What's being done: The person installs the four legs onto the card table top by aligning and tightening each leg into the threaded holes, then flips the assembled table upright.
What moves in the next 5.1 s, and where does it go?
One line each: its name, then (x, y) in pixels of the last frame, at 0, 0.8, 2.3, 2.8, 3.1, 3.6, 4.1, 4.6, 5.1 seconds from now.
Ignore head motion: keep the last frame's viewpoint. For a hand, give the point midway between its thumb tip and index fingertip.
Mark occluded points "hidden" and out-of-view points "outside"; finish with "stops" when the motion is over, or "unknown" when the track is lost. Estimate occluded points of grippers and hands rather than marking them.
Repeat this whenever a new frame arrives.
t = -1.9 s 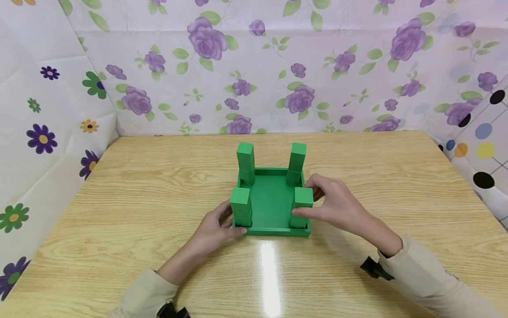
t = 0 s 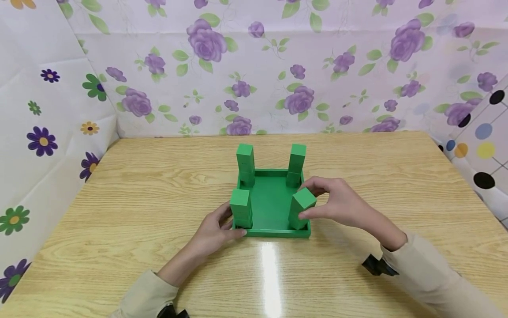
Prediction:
right hand: (294, 204) (292, 203) (295, 205) (296, 206) (296, 205) (296, 204) (297, 204) (295, 202) (303, 212)

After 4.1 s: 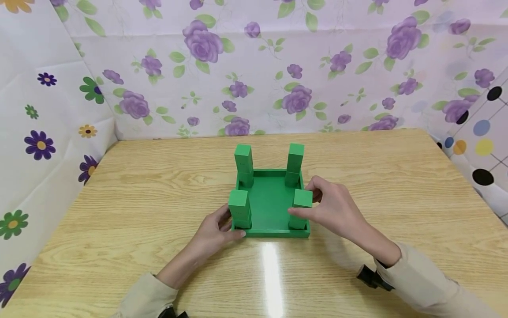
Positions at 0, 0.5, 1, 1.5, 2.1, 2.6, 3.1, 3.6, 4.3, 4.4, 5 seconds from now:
green square table top with attached legs: (271, 203) (271, 203) (271, 203) (271, 203) (268, 202) (267, 199) (270, 191) (275, 189) stops
green table leg: (300, 208) (300, 209) (300, 209) (300, 209) (297, 205) (296, 182) (300, 156) (301, 145) (298, 141) stops
left hand: (239, 214) (238, 215) (238, 214) (239, 218) (238, 218) (230, 207) (229, 190) (235, 177) (234, 178) (236, 182) (238, 191)
right hand: (295, 203) (294, 201) (302, 211) (292, 218) (292, 217) (296, 204) (303, 191) (308, 173) (305, 177) (306, 181) (305, 184)

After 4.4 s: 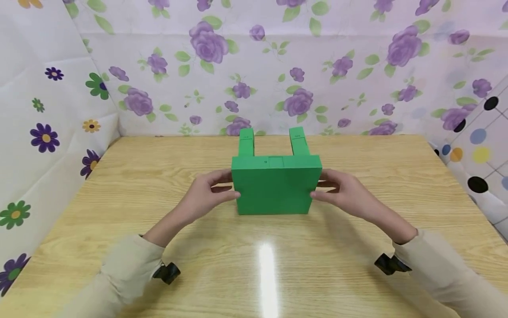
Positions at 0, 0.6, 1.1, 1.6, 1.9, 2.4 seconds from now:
green square table top with attached legs: (275, 186) (276, 187) (279, 167) (281, 161) (281, 171) (281, 178)
green table leg: (299, 142) (300, 142) (305, 117) hidden hidden hidden
left hand: (237, 181) (238, 190) (233, 167) (234, 158) (236, 166) (237, 173)
right hand: (305, 182) (305, 185) (315, 162) (319, 151) (315, 162) (313, 169)

